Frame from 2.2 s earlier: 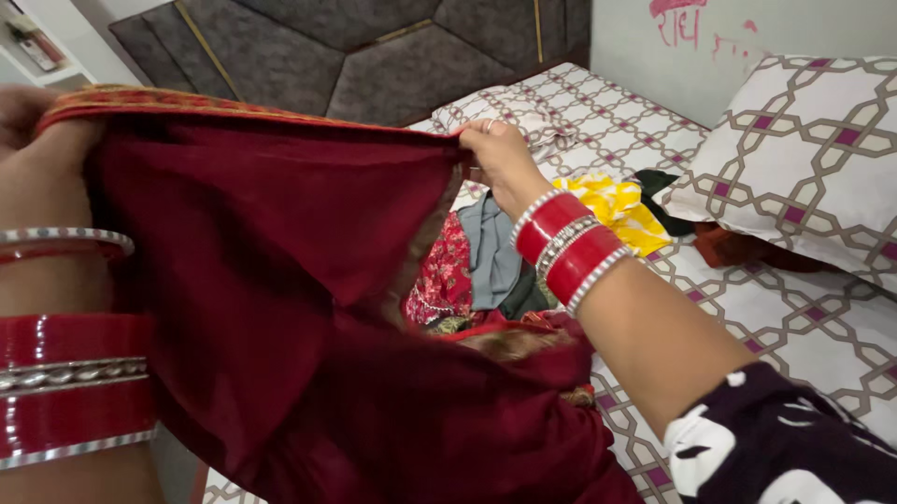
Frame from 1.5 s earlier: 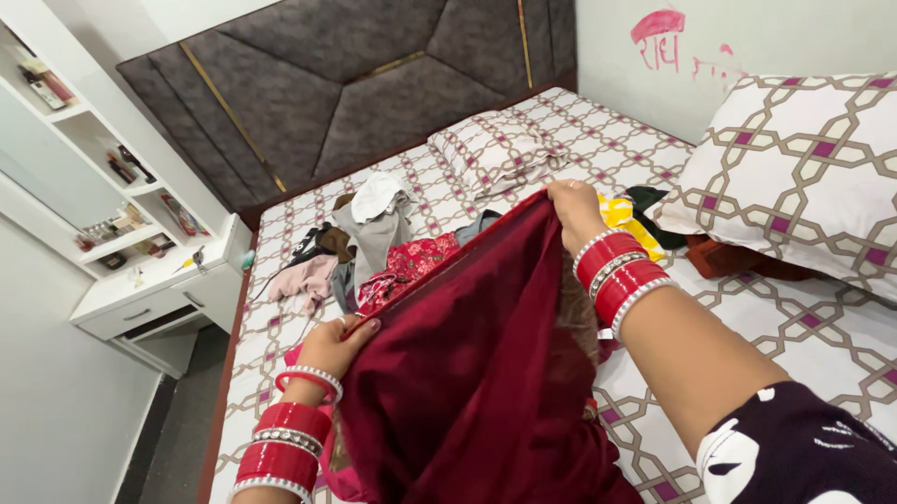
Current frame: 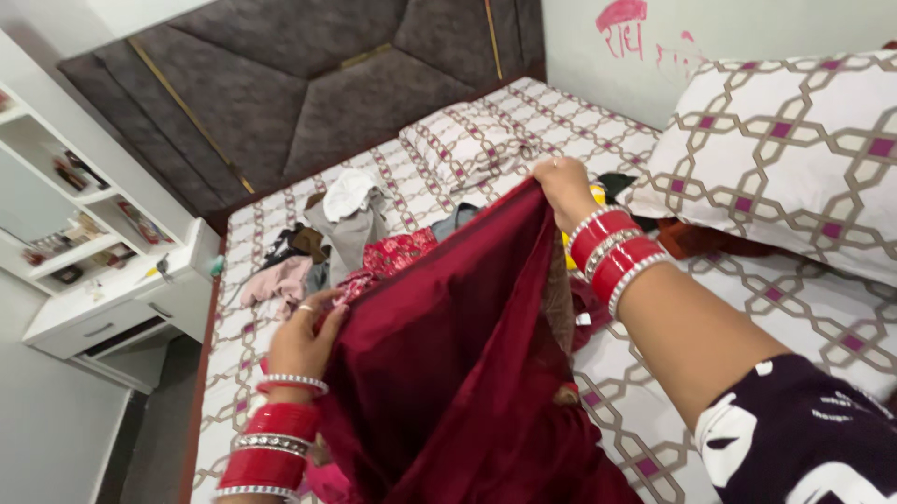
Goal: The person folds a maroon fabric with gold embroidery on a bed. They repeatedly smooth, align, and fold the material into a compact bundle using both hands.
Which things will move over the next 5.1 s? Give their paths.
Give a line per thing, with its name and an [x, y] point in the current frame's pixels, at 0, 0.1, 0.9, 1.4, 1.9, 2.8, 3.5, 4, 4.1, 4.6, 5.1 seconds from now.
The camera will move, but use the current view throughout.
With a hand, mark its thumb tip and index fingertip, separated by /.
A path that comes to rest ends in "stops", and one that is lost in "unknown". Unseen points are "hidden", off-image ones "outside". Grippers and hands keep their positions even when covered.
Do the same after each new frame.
maroon fabric with gold embroidered border: [462, 357] [462, 363] [457, 371] [483, 340] [479, 376] [473, 352] [385, 316] [473, 364] [479, 375] [475, 415] [487, 366]
left hand: [339, 307]/[333, 307] [341, 305]/[334, 307] [393, 294]/[385, 285] [413, 273]/[394, 258] [410, 278]/[411, 262] [398, 301]/[399, 303] [133, 163]/[128, 151] [378, 289]/[372, 291] [406, 290]/[400, 293] [410, 298]/[410, 291] [414, 303]/[405, 279]
right hand: [536, 174]/[532, 181] [526, 163]/[526, 172] [413, 216]/[423, 225] [421, 183]/[427, 186] [393, 232]/[408, 216] [393, 207]/[400, 194] [434, 170]/[435, 174] [493, 179]/[497, 175] [463, 215]/[474, 196] [426, 317]/[437, 302] [433, 235]/[439, 215]

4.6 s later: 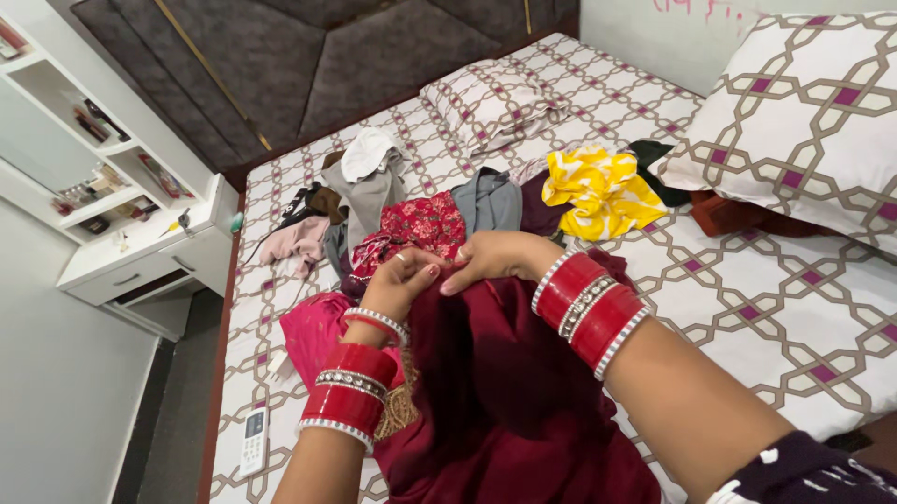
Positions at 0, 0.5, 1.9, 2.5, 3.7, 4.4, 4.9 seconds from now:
maroon fabric with gold embroidered border: [498, 392] [512, 346] [492, 350] [521, 388] [491, 374] [505, 381] [503, 343]
left hand: [434, 271]/[435, 264] [438, 277]/[429, 252] [428, 349]/[413, 339] [489, 292]/[463, 284] [362, 272]/[353, 252] [433, 253]/[432, 246] [435, 259]/[413, 247]
right hand: [450, 292]/[461, 276] [461, 208]/[468, 186] [497, 229]/[502, 214] [487, 231]/[495, 220] [497, 237]/[524, 228] [450, 259]/[440, 186] [456, 207]/[458, 185]

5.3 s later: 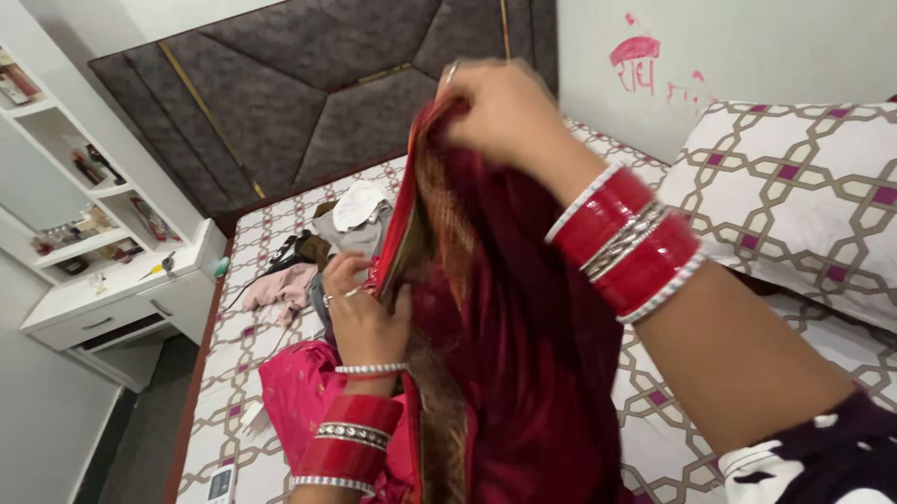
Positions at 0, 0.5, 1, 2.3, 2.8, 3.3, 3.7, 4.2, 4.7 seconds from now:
maroon fabric with gold embroidered border: [512, 329] [527, 375] [511, 372] [484, 345] [340, 322] [485, 403] [505, 502] [504, 477] [495, 433]
left hand: [401, 283]/[365, 269] [454, 303]/[446, 278] [424, 307]/[412, 305] [374, 361]/[375, 358] [73, 201]/[73, 197] [370, 324]/[370, 326] [436, 374]/[427, 373] [476, 427]/[468, 415] [393, 434]/[397, 411]
right hand: [439, 131]/[439, 107] [446, 249]/[444, 219] [436, 227]/[436, 195] [451, 146]/[459, 127] [432, 162]/[436, 150] [500, 238]/[508, 225] [474, 363]/[478, 362] [473, 392]/[477, 384] [504, 300]/[512, 285]

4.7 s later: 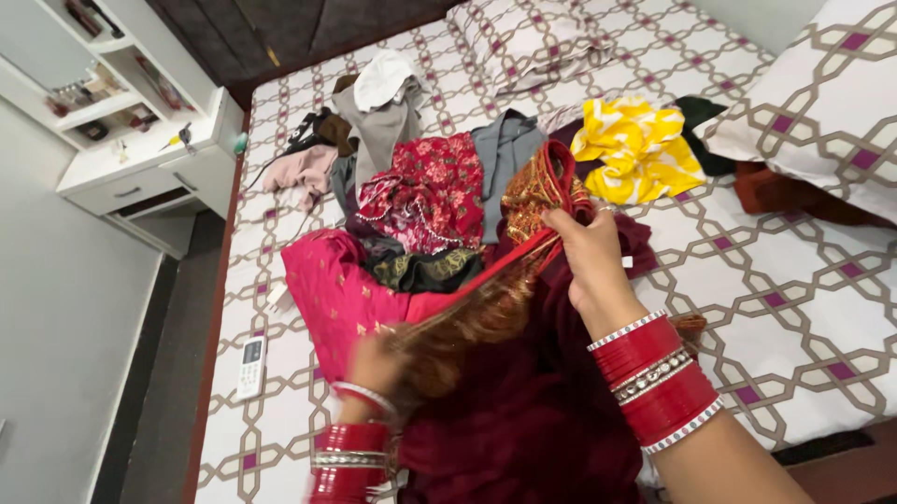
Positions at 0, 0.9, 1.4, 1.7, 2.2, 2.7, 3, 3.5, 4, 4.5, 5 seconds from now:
maroon fabric with gold embroidered border: [519, 357] [543, 356] [540, 356] [534, 347] [528, 373] [553, 368] [559, 360] [550, 359] [547, 362] [538, 360] [519, 355]
left hand: [411, 344]/[416, 321] [503, 317]/[492, 307] [499, 323]/[494, 313] [477, 292]/[472, 291] [455, 329]/[446, 329] [527, 396]/[522, 379] [497, 364]/[516, 346] [494, 359]/[508, 346] [485, 315]/[484, 307] [448, 318]/[443, 321] [380, 291]/[385, 294]
right hand: [547, 215]/[559, 195] [533, 225]/[562, 202] [535, 222]/[565, 194] [532, 220]/[556, 192] [546, 200]/[579, 162] [560, 195]/[597, 156] [561, 194]/[596, 156] [550, 199]/[581, 158] [548, 199]/[580, 161] [562, 198]/[595, 161] [565, 185]/[587, 157]

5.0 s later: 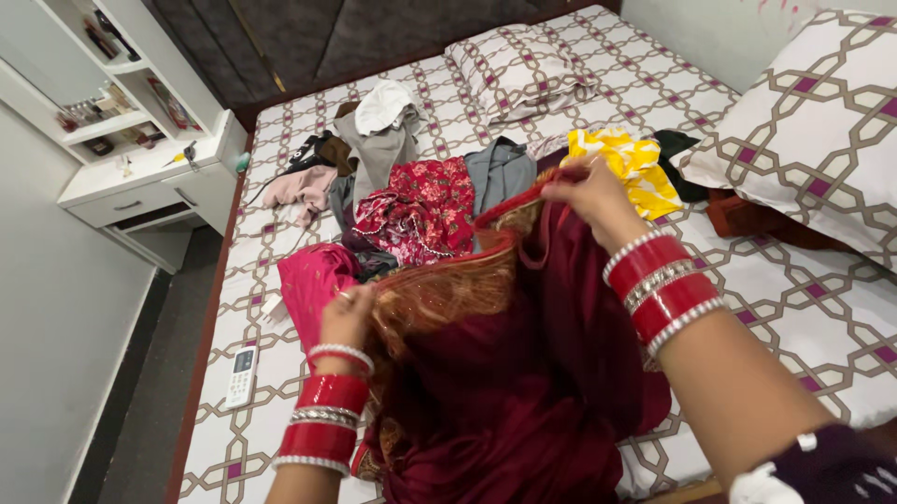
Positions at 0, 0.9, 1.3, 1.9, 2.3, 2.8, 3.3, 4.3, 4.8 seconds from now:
maroon fabric with gold embroidered border: [505, 350] [511, 362] [520, 348] [519, 348] [452, 312] [514, 339] [506, 336] [501, 374] [513, 365]
left hand: [375, 290]/[379, 293] [410, 271]/[402, 265] [424, 284]/[427, 279] [419, 330]/[416, 341] [226, 209]/[247, 205] [383, 286]/[371, 291] [372, 274]/[360, 264] [425, 272]/[419, 260] [443, 292]/[439, 307]
right hand: [547, 194]/[566, 170] [455, 225]/[467, 233] [447, 222]/[474, 231] [475, 194]/[502, 204] [467, 144]/[489, 165] [515, 159]/[539, 159] [528, 181]/[550, 186] [445, 244]/[460, 239] [473, 241]/[489, 233]

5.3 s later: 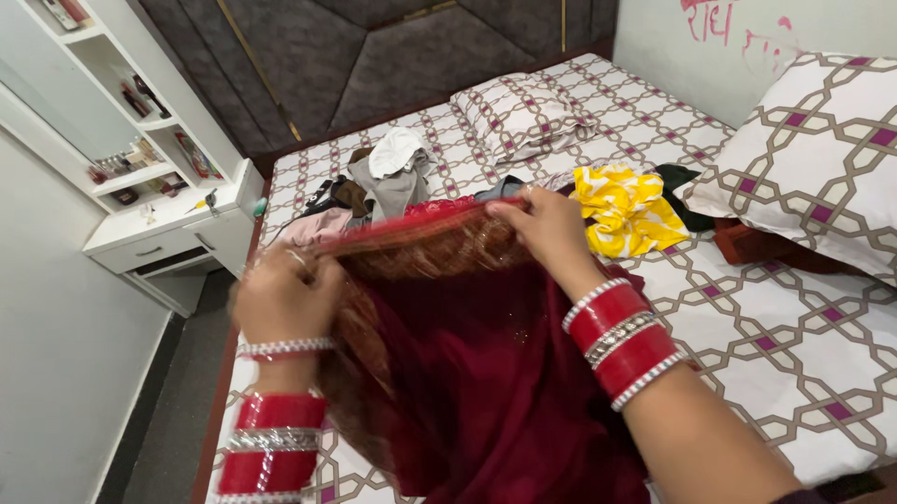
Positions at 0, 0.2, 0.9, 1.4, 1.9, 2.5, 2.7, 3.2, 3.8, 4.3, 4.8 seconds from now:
maroon fabric with gold embroidered border: [484, 357] [456, 331] [500, 381] [536, 416] [525, 389] [514, 389] [511, 394] [515, 427] [519, 402] [513, 421] [511, 390]
left hand: [330, 265]/[318, 280] [291, 223]/[282, 235] [395, 335]/[386, 336] [489, 323]/[483, 317] [470, 323]/[468, 330] [398, 327]/[394, 313] [398, 327]/[396, 324] [432, 337]/[437, 336] [420, 324]/[426, 313] [434, 321]/[435, 328] [407, 409]/[384, 428]
right hand: [491, 206]/[509, 207] [478, 168]/[495, 176] [527, 247]/[540, 256] [473, 273]/[492, 269] [487, 239]/[506, 243] [507, 223]/[524, 231] [504, 234]/[523, 236] [435, 360]/[439, 353] [458, 265]/[468, 272] [451, 279]/[462, 287] [492, 219]/[506, 222]

